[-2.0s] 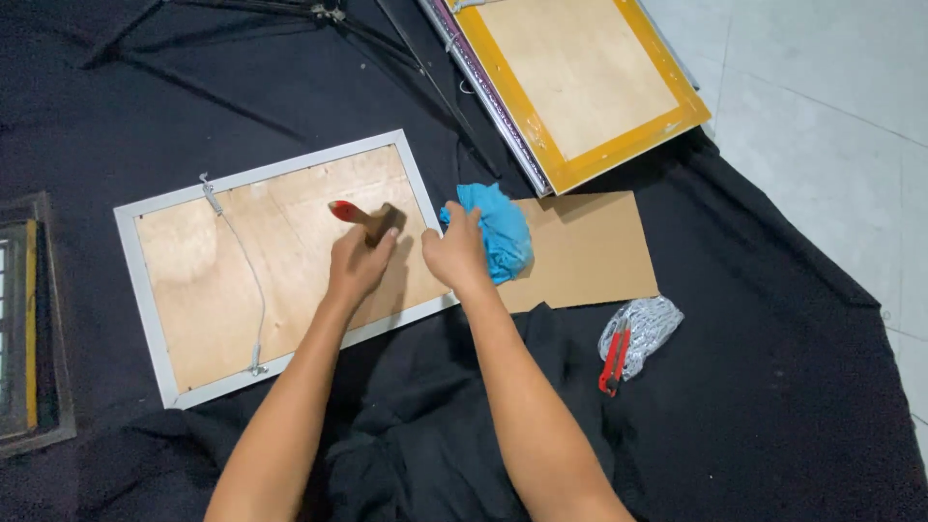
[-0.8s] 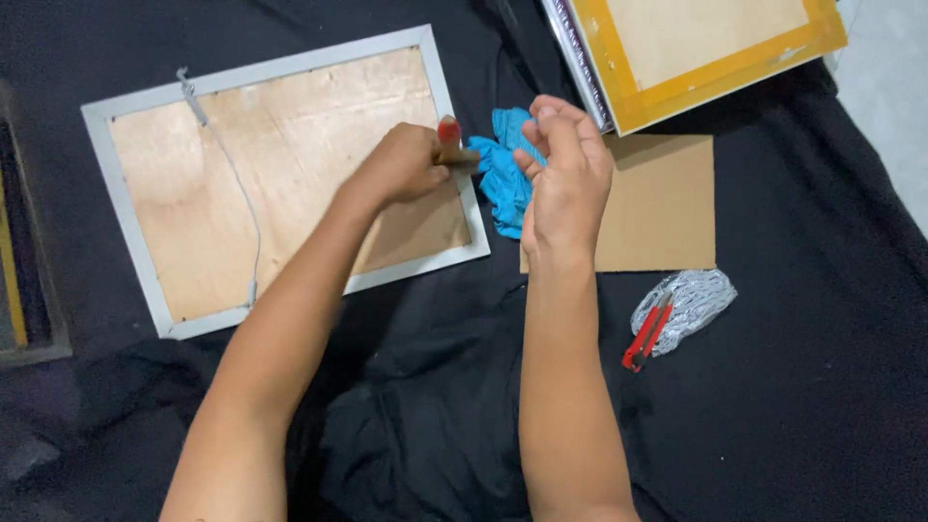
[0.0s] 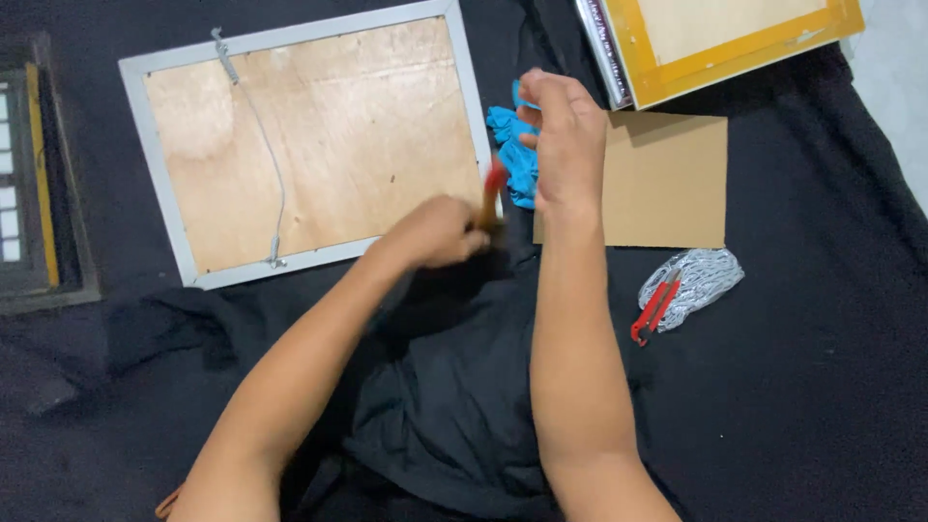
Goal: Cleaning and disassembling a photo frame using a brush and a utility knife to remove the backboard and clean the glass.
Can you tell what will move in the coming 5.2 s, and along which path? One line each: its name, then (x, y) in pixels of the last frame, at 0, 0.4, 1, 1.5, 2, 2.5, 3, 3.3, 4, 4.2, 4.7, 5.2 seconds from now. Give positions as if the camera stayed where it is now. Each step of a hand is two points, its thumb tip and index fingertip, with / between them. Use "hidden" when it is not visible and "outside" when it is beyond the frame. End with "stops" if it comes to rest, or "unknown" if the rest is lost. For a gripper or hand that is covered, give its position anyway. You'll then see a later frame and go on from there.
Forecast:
paintbrush with red-tipped wooden handle: (492, 203) (424, 188) (384, 246) (325, 254) (216, 316) (148, 331) (123, 209) (88, 127) (150, 117) (181, 57) (346, 41) (426, 15)
left hand: (479, 243)/(483, 229) (412, 234)/(412, 202) (211, 271)/(179, 259) (178, 303)/(176, 289) (163, 271)/(150, 255) (105, 275)/(90, 260) (133, 265)/(107, 247) (158, 260)/(121, 242) (182, 250)/(143, 239) (179, 252)/(138, 239) (184, 250)/(141, 236) (187, 249)/(147, 237)
right hand: (538, 80)/(522, 82) (396, 192)/(412, 188) (381, 228)/(405, 254) (318, 246)/(334, 277) (197, 317)/(219, 320) (142, 331)/(153, 332) (127, 203)/(135, 210) (70, 122)/(95, 119) (138, 111)/(155, 106) (170, 47)/(186, 34) (337, 17)/(362, 24) outside/(435, 18)

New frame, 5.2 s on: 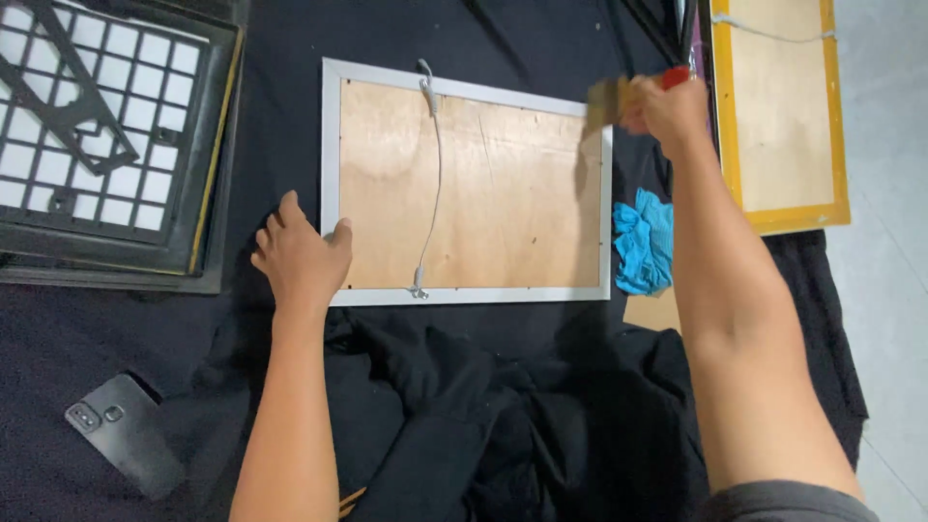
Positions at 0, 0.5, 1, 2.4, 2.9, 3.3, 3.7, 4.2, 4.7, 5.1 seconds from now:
paintbrush with red-tipped wooden handle: (632, 94) (543, 75) (438, 60) (618, 255) (617, 130) (617, 175) (653, 71) (573, 230) (576, 96) (545, 194)
left hand: (343, 228)/(291, 201) (343, 226)/(293, 200) (344, 242)/(300, 208) (341, 244)/(295, 206) (349, 251)/(295, 206) (344, 252)/(289, 206) (345, 251)/(291, 201) (341, 244)/(296, 200) (341, 245)/(296, 198) (337, 251)/(278, 194)
right hand: (634, 80)/(638, 99) (533, 68)/(545, 70) (441, 62)/(450, 49) (625, 254)/(623, 244) (610, 125)/(624, 125) (622, 159)/(636, 164) (661, 63)/(659, 64) (576, 221)/(578, 227) (584, 85)/(579, 87) (544, 190)/(544, 190)

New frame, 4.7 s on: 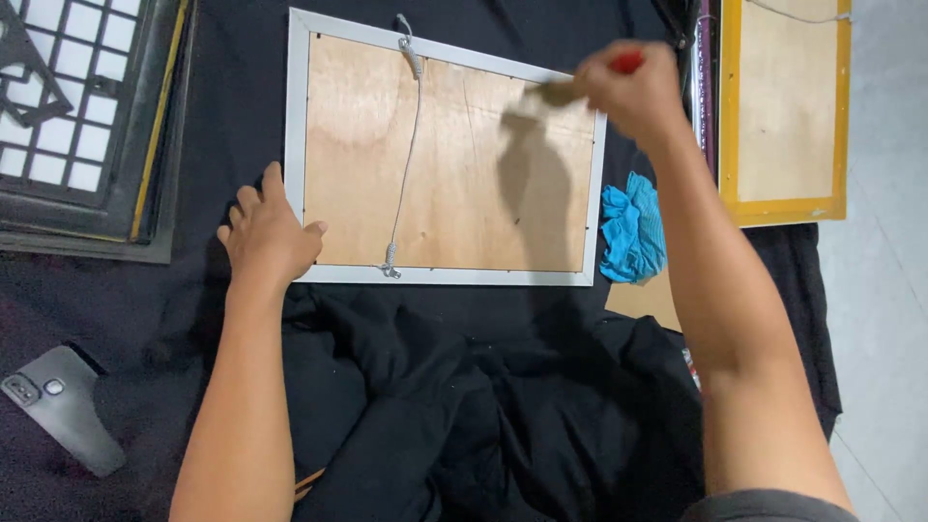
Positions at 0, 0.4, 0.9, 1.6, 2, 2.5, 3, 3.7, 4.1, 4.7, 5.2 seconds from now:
paintbrush with red-tipped wooden handle: (577, 84) (537, 186) (534, 160) (517, 53) (476, 202) (466, 172) (487, 25) (440, 135) (387, 219) (379, 98) outside
left hand: (315, 224)/(268, 169) (311, 230)/(249, 164) (311, 227)/(252, 162) (310, 230)/(255, 169) (308, 227)/(263, 179) (308, 228)/(269, 182) (305, 229)/(274, 190) (295, 237)/(268, 189) (301, 240)/(266, 188) (286, 211)/(276, 202) (281, 214)/(275, 201)
right hand: (587, 73)/(581, 75) (536, 182)/(536, 182) (527, 165)/(533, 154) (516, 52)/(519, 41) (478, 200)/(477, 195) (463, 180)/(467, 171) (496, 20)/(499, 28) (448, 123)/(441, 129) (387, 212)/(391, 211) (383, 101)/(396, 76) outside

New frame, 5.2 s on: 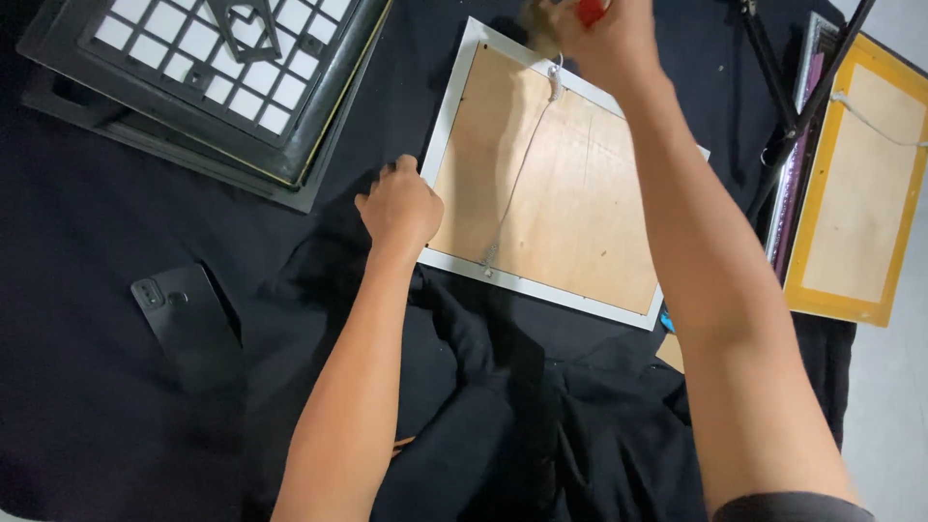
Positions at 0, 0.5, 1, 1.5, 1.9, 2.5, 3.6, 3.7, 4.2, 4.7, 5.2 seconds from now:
paintbrush with red-tipped wooden handle: (561, 17) (510, 43) (531, 325) (512, 318) (548, 314) stops
red utility knife: hidden hidden hidden (704, 423) (704, 423) (716, 430) (561, 277) (523, 254) (453, 226) (442, 234) (460, 242)
left hand: (417, 193)/(412, 180) (424, 172)/(389, 153) (463, 234)/(436, 169) (479, 303)/(502, 267) (493, 323)/(510, 292) (387, 241)/(366, 192) (410, 207)/(391, 183) (402, 214)/(369, 175) (412, 216)/(384, 191) (409, 210)/(387, 201) (405, 210)/(387, 200)
right hand: (561, 12)/outside (504, 27)/(522, 28) (526, 339)/(531, 330) (538, 318)/(540, 290) (704, 357)/(687, 346) (694, 430)/(707, 428) (547, 277)/(544, 244) (507, 251)/(507, 227) (453, 230)/(445, 205) (449, 228)/(446, 209) (443, 230)/(446, 223)

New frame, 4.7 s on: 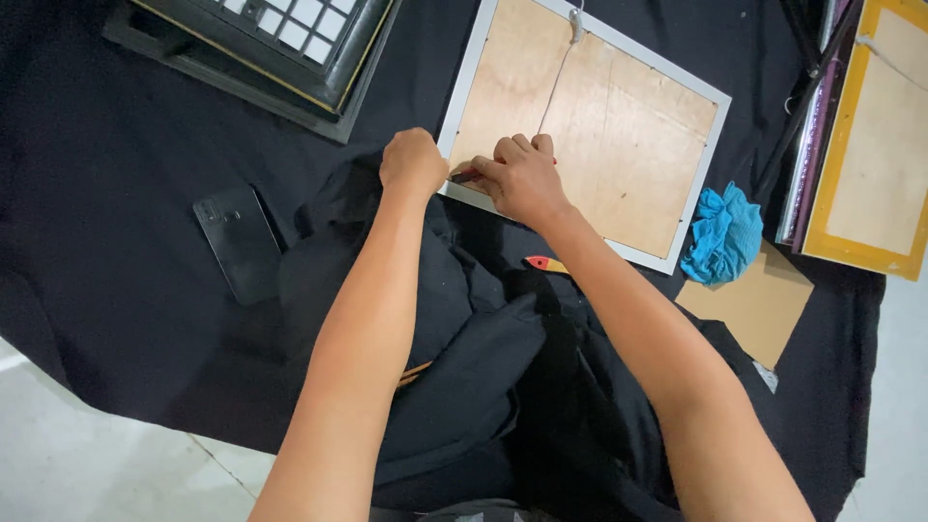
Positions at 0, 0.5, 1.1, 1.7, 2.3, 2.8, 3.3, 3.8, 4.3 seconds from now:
paintbrush with red-tipped wooden handle: (558, 267) (558, 267) (558, 267) (558, 267) (558, 267) (577, 266) (584, 241) (624, 232) (605, 224)
red utility knife: (470, 175) (486, 176) (457, 194) (457, 193) (598, 285) (607, 294) stops
left hand: (439, 162)/(419, 155) (436, 162)/(419, 154) (440, 164)/(418, 157) (448, 163)/(422, 153) (498, 151)/(463, 112) (478, 100)/(462, 87) (475, 77)/(455, 64) (487, 104)/(465, 90) (483, 106)/(465, 95)
right hand: (476, 178)/(474, 160) (471, 176)/(474, 169) (451, 210)/(455, 179) (460, 213)/(461, 183) (601, 299)/(612, 295) (598, 276)/(605, 280) (585, 256)/(596, 248) (636, 216)/(642, 226) (633, 225)/(625, 224)

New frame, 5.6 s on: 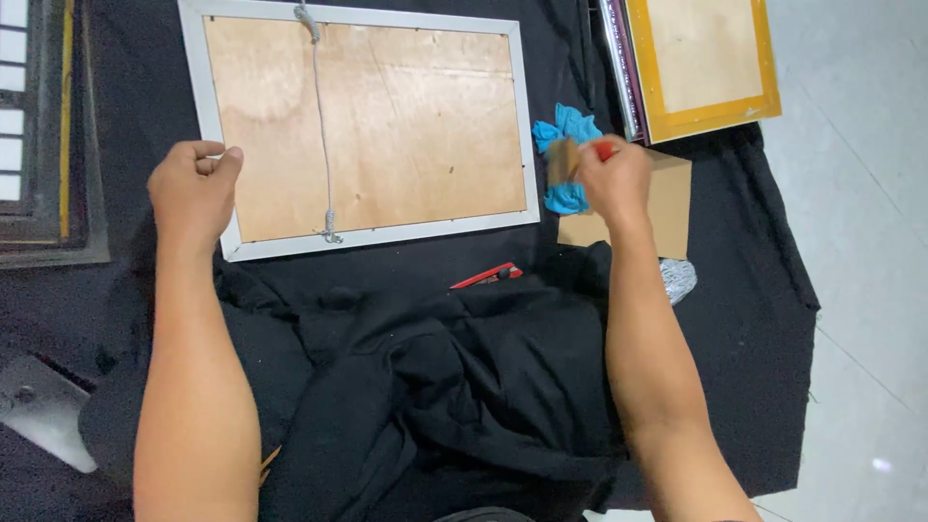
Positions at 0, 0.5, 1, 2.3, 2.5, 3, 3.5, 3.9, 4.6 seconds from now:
paintbrush with red-tipped wooden handle: (579, 157) (557, 155) (560, 17) (361, 8) (368, 12) outside (370, 123) (393, 148) (393, 148)
red utility knife: (487, 276) (487, 276) (487, 276) (487, 276) (487, 276) (487, 276) (487, 276) (476, 282) (465, 261)
left hand: (231, 157)/(217, 157) (235, 150)/(213, 147) (233, 144)/(204, 143) (226, 131)/(205, 138) (209, 124)/(180, 133) (164, 119)/(147, 129) (216, 126)/(193, 127) (233, 142)/(195, 135) (271, 168)/(222, 143)
right hand: (587, 151)/(585, 157) (569, 145)/(564, 155) (565, 14)/(566, 16) outside outside outside (391, 101)/(391, 116) (490, 288)/(487, 275) (475, 266)/(472, 255)

